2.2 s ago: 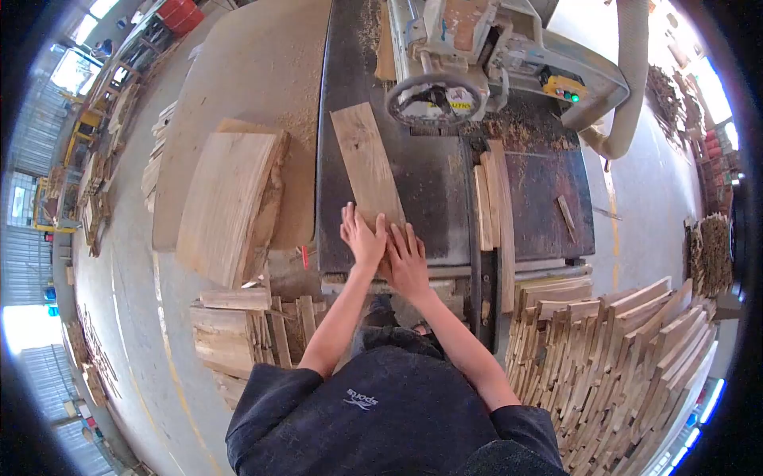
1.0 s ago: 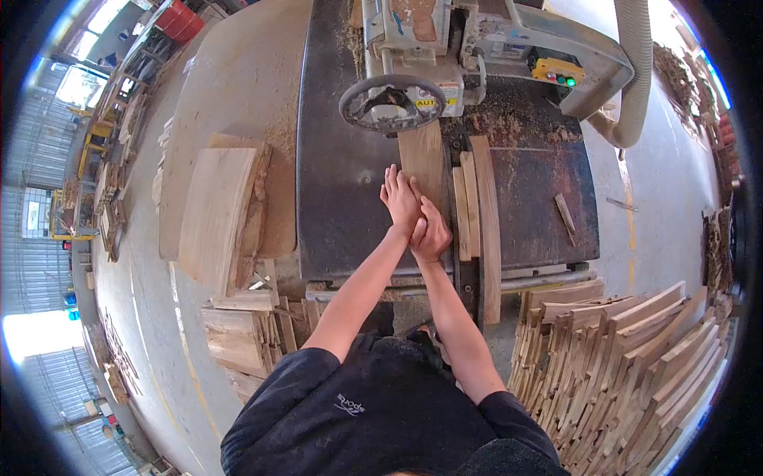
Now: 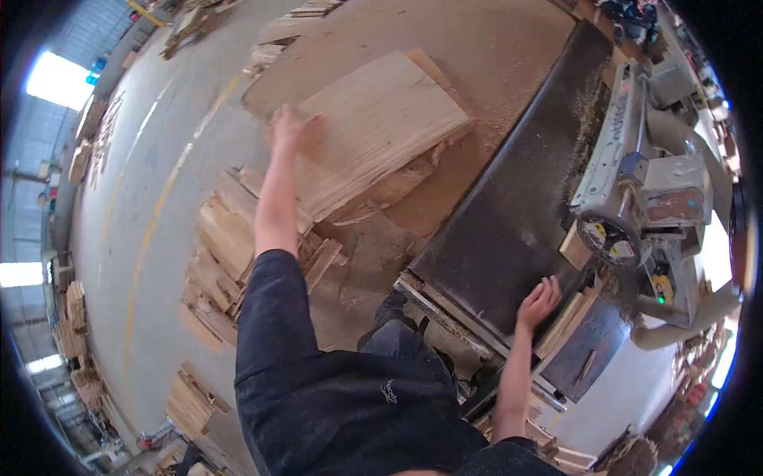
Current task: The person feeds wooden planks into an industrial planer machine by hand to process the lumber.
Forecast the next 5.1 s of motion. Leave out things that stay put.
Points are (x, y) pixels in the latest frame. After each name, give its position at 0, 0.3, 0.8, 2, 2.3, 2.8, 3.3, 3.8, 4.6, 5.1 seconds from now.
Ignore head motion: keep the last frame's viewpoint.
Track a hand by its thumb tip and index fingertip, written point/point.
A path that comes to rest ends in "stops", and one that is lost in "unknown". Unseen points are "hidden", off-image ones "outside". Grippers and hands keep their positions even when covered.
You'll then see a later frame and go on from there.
wide light wooden board: (367, 129) (376, 140) (398, 195) (500, 330) (516, 315) (554, 266) (577, 207) (608, 121) stops
long light wooden plank: (516, 67) (516, 67) (516, 67) (516, 67) (516, 67) (516, 67) (516, 67) (516, 67) (521, 63) (481, 116)
left hand: (321, 117)/(286, 103) (318, 146)/(287, 144) (377, 231)/(332, 195) (407, 338)/(419, 303) (423, 338)/(436, 302) (462, 303)/(473, 257) (502, 260)/(503, 211) (438, 165)/(431, 138) (517, 100)/(500, 72) (461, 172)/(456, 148)
right hand: (543, 283)/(546, 277) (527, 299)/(531, 295) (509, 309)/(512, 301) (468, 384)/(462, 374) (480, 378)/(475, 370) (515, 342)/(500, 346) (550, 307)/(536, 310) (565, 277)/(552, 276) (564, 262)/(552, 270) (561, 262)/(553, 265)

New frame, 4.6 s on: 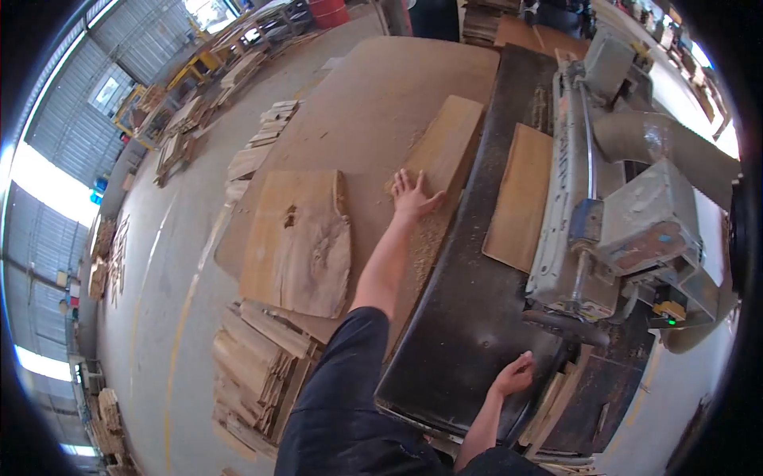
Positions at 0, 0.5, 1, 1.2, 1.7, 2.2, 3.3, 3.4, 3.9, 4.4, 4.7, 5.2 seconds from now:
long light wooden plank: (441, 149) (405, 236) (369, 312) (367, 322) (431, 424) (414, 473) (490, 429) (496, 420) (510, 404) (517, 390) stops
left hand: (444, 197)/(420, 171) (398, 301)/(388, 279) (330, 354)/(316, 343) (335, 364)/(328, 350) (399, 469)/(394, 448) outside (457, 461)/(446, 439) (466, 452)/(452, 434) (474, 430)/(465, 412) (484, 425)/(472, 409) stops
right hand: (530, 352)/(522, 359) (528, 352)/(524, 352) (501, 411)/(494, 405) (487, 429)/(482, 423) (457, 473)/(442, 462) outside outside/(461, 466) (469, 468)/(460, 458) (477, 447)/(486, 440) (492, 432)/(497, 423) stops

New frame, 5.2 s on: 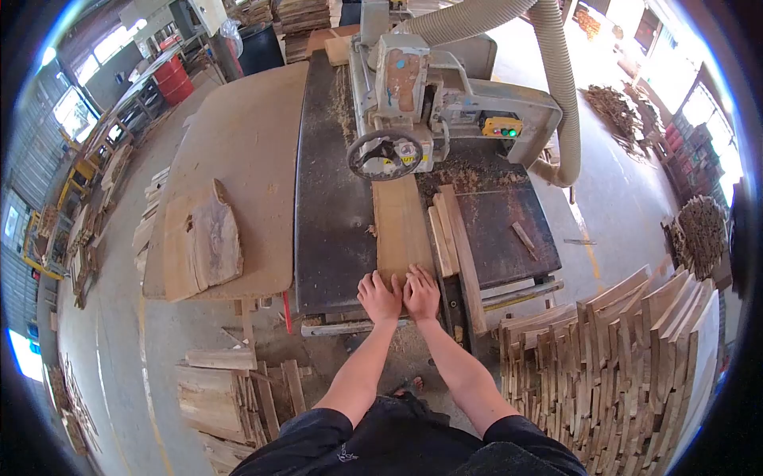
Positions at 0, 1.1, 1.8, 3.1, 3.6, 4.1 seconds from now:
wide light wooden board: (337, 50) (337, 50) (337, 50) (251, 102) (245, 128) (238, 177)
long light wooden plank: (402, 232) (403, 229) (390, 193) hidden hidden hidden
left hand: (394, 277)/(375, 272) (395, 276)/(377, 269) (375, 206)/(369, 204) (244, 131)/(235, 140) unknown
right hand: (410, 281)/(410, 274) (407, 282)/(409, 274) (395, 213)/(396, 214) (397, 217)/(412, 208) unknown

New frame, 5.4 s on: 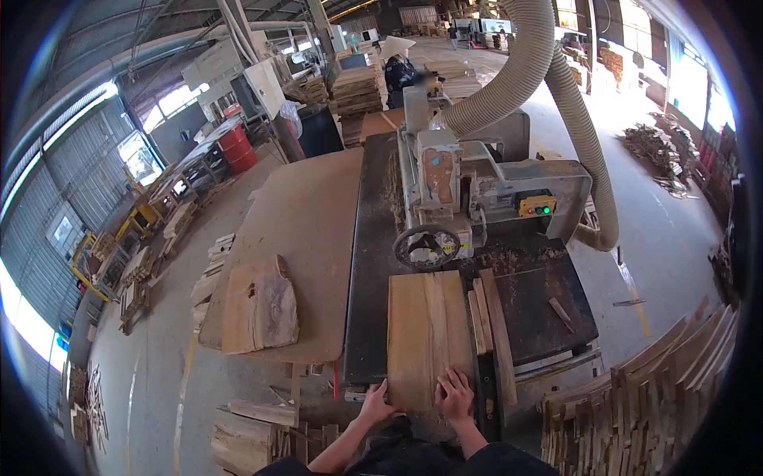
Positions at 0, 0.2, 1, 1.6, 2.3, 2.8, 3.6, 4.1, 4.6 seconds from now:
wide light wooden board: (428, 337) (426, 335) (417, 303) (416, 303) (406, 308) (405, 305) (405, 308) (409, 309) (408, 298)
left hand: (407, 412)/(387, 378) (409, 385)/(387, 365) (402, 368)/(383, 357) (403, 368)/(383, 356) stops
right hand: (442, 385)/(443, 378) (444, 379)/(444, 373) (442, 377)/(445, 366) (443, 375)/(446, 365) (445, 372)/(445, 364) stops

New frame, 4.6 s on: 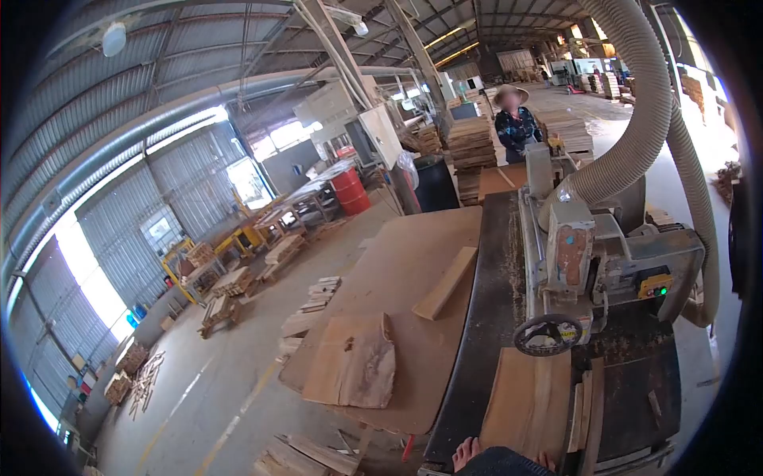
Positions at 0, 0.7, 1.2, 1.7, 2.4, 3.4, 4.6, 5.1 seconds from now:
wide light wooden board: (528, 407) (535, 404) (532, 413) (533, 386) (535, 367) (534, 363) (507, 273) (507, 273)
right hand: (538, 469)/(540, 462) (509, 445)/(512, 436) (535, 469)/(539, 461) (542, 437)/(543, 432) (547, 415)/(547, 411) (542, 411)/(544, 412) (539, 400)/(547, 395) (543, 401)/(553, 396)

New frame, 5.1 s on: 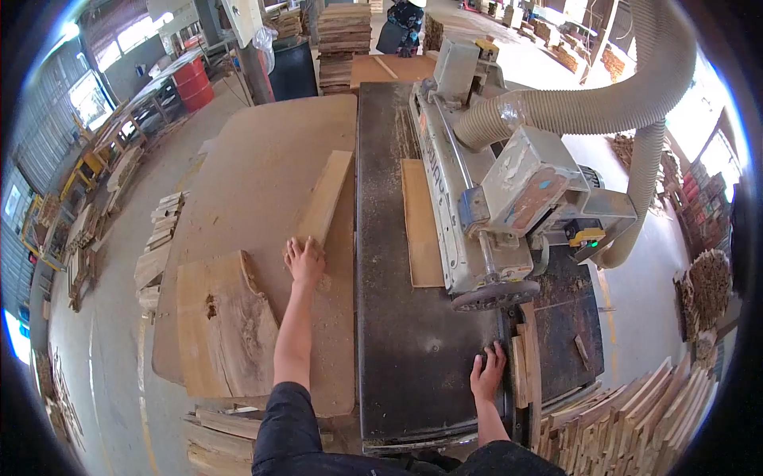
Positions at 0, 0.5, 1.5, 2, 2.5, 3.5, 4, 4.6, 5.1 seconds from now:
long light wooden plank: (322, 202) (327, 274) (403, 378) (400, 426) (392, 403) (491, 375) (495, 370) (491, 354) (486, 325)
left hand: (320, 251)/(308, 237) (339, 336)/(311, 319) (400, 425)/(376, 422) (420, 457)/(437, 458) (409, 444)/(429, 441) (478, 436)/(470, 412) (475, 428)/(471, 403) (472, 402)/(471, 374) (472, 358)/(468, 328)
right hand: (479, 357)/(488, 349) (481, 357)/(486, 350) (472, 421)/(482, 399) (471, 419)/(481, 396) (470, 419)/(480, 397) (485, 436)/(488, 420) (489, 434)/(486, 424) (490, 407)/(486, 402) (489, 362)/(485, 356)

